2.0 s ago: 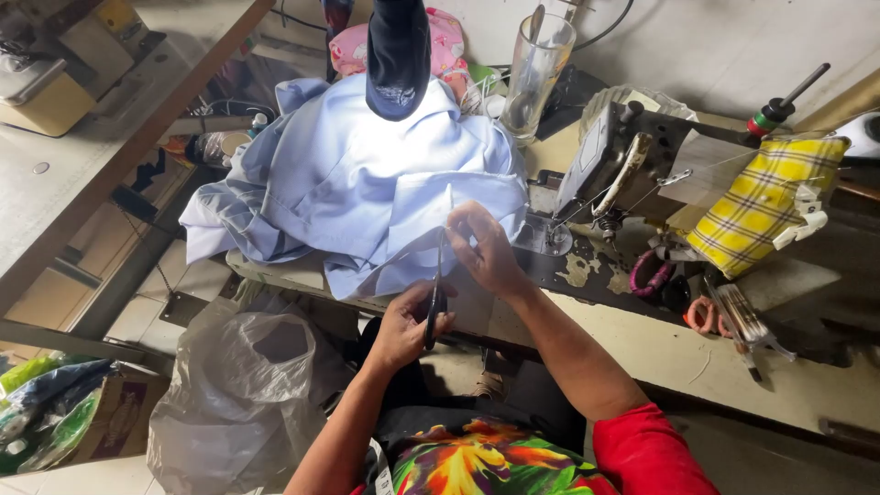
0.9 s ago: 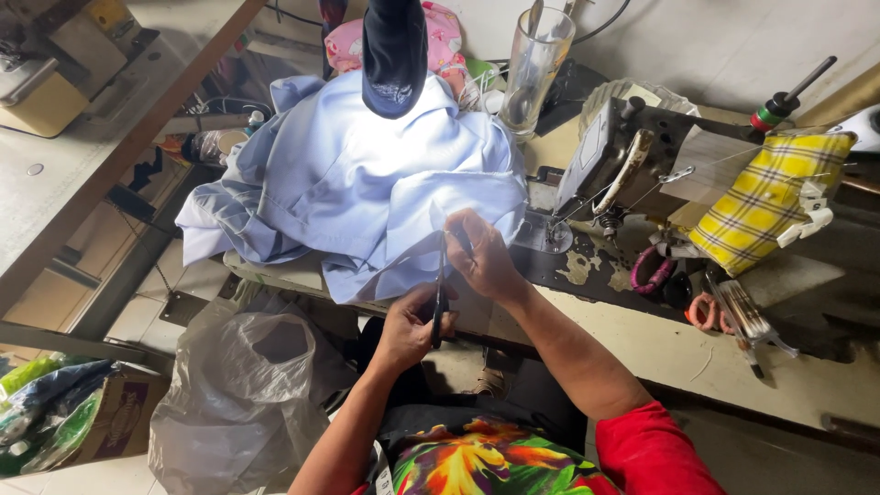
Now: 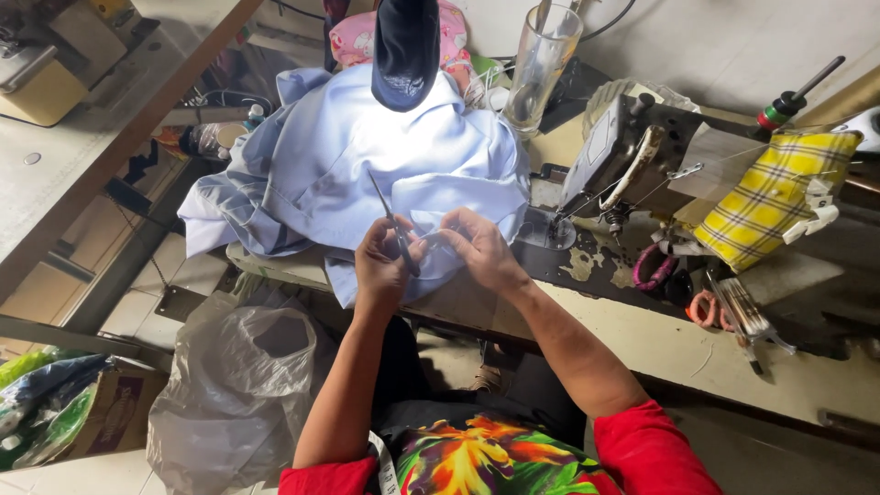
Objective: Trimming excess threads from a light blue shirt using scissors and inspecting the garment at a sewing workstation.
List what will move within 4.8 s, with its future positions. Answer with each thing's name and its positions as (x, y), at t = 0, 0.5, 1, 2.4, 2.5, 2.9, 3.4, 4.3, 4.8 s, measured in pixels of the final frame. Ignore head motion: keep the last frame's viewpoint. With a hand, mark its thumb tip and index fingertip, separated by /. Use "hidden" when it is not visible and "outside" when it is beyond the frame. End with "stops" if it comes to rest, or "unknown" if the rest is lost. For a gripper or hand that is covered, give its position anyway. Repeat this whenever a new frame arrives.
black-handled scissors: (396, 228) (387, 224) (391, 223) (402, 234) (396, 229) (437, 285) (437, 282) (441, 275) (441, 275)
left hand: (430, 243)/(413, 227) (427, 232)/(410, 220) (430, 233)/(413, 221) (435, 247)/(419, 229) (436, 245)/(417, 230) (460, 305)/(446, 286) (457, 306)/(441, 288) (444, 306)/(443, 283) (449, 306)/(446, 280)

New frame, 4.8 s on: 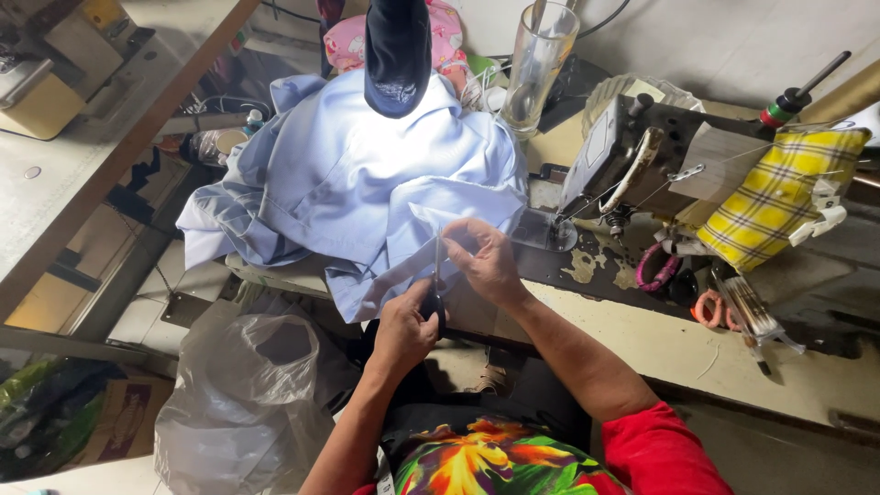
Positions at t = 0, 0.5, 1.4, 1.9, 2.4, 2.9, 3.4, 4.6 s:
black-handled scissors: (437, 281) (402, 245) (401, 241) (419, 249) (419, 285) (427, 290) (430, 287) (428, 276)
left hand: (446, 312)/(443, 286) (424, 259)/(411, 242) (419, 257)/(409, 239) (424, 253)/(419, 240) (446, 301)/(423, 276) (450, 313)/(428, 298) (453, 311)/(431, 296) (435, 310)/(432, 292)

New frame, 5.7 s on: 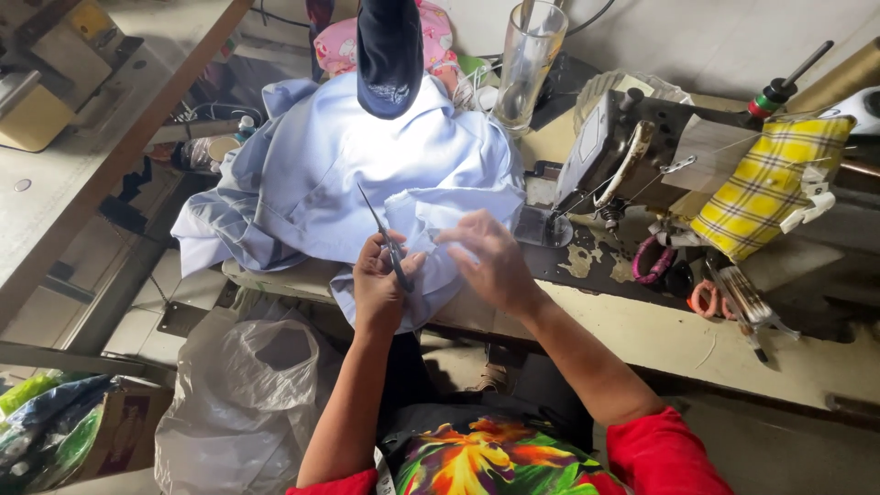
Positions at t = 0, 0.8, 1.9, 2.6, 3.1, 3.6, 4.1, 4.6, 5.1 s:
black-handled scissors: (386, 238) (388, 243) (374, 244) (375, 231) (367, 289) (545, 322) (599, 303) (588, 303) (588, 303)
left hand: (427, 255)/(405, 243) (431, 258)/(409, 245) (417, 257)/(396, 244) (420, 246)/(398, 230) (403, 308)/(372, 273) (520, 343)/(519, 324) (576, 323)/(580, 291) (403, 244)/(383, 220) (423, 236)/(409, 198)
right hand: (449, 246)/(440, 239) (444, 256)/(447, 248) (445, 235)/(446, 231) (449, 225)/(444, 219) (449, 297)/(444, 294) (592, 432)/(598, 420) outside (444, 317)/(442, 301) (482, 303)/(469, 297)

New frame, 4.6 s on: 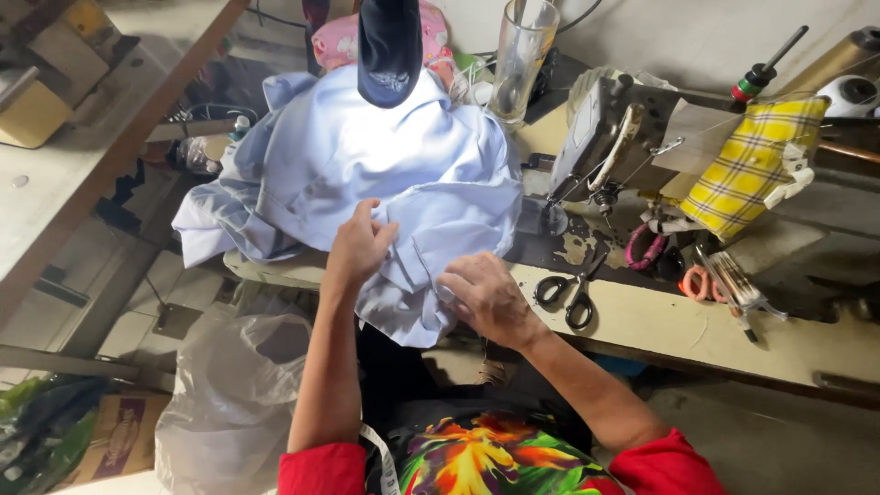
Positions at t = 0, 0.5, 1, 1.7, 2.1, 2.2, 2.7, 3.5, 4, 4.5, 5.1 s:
light blue shirt: (371, 190) (371, 186) (396, 184) (394, 185) (395, 188) (395, 188) (400, 185) (398, 188) (386, 188) (359, 192) (347, 195)
left hand: (401, 229)/(382, 207) (421, 219)/(407, 181) (459, 301)/(466, 301) (431, 310)/(424, 280) (402, 266)/(410, 272) (409, 271)/(412, 276) (481, 306)/(494, 303) (474, 298)/(488, 300) (431, 281)/(432, 255) (457, 273)/(423, 241) (414, 236)/(385, 188)
right hand: (443, 298)/(440, 282) (479, 282)/(467, 277) (496, 326)/(491, 324) (485, 314)/(480, 303) (501, 318)/(496, 315) (500, 321)/(497, 321) (515, 313)/(510, 308) (506, 303)/(504, 305) (504, 263)/(503, 263) (463, 185)/(469, 187) (430, 191)/(424, 188)

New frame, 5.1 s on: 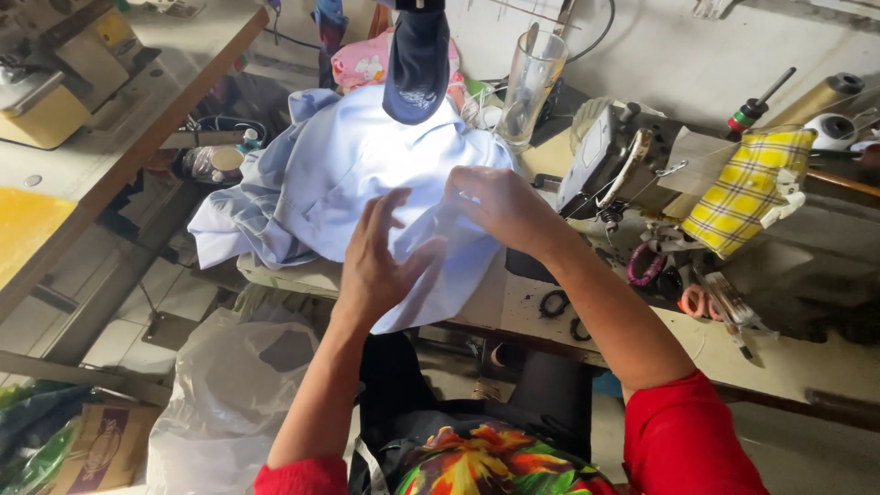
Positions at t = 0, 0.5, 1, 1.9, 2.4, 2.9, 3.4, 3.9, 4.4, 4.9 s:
left hand: (436, 240)/(411, 194) (416, 216)/(422, 207) (406, 228)/(407, 224) (423, 258)/(411, 237) (398, 246)/(403, 241) (402, 246)/(410, 250) (424, 257)/(430, 262) (419, 259)/(423, 262) (418, 253)/(422, 255) (412, 273)/(413, 270)
right hand: (453, 199)/(448, 195) (455, 202)/(451, 191) (425, 237)/(426, 226) (419, 231)/(422, 231) (425, 257)/(427, 238) (438, 266)/(431, 265) (433, 258)/(433, 254) (440, 251)/(443, 254) (423, 235)/(430, 236) (473, 335)/(469, 323)

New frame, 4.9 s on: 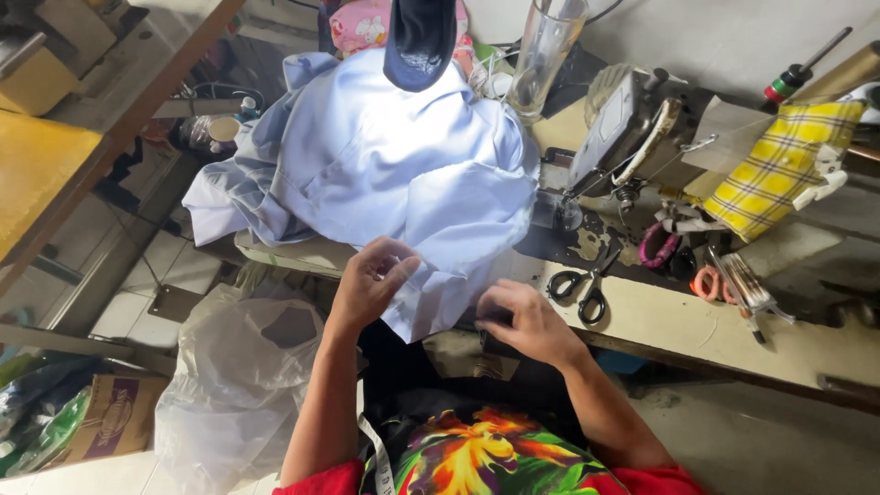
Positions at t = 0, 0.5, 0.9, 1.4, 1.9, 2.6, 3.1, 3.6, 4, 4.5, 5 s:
light blue shirt: (378, 176) (392, 178) (394, 182) (398, 185) (386, 175) stops
left hand: (418, 260)/(419, 256) (439, 289)/(422, 270) (386, 264)/(381, 254) (419, 241)/(404, 206) (412, 202)/(390, 168) (447, 256)/(446, 229) (418, 244)/(423, 243) (445, 240)/(451, 227) (438, 199)/(438, 175) (507, 320)/(519, 298) (499, 238)/(511, 223)
right hand: (481, 323)/(477, 311) (505, 262)/(489, 251) (516, 288)/(506, 275) (527, 268)/(520, 254) (487, 260)/(489, 226) (479, 254)/(473, 216) (485, 268)/(475, 248) (526, 223)/(515, 201) (518, 239)/(511, 203) (532, 241)/(518, 203) (541, 249)/(534, 234)

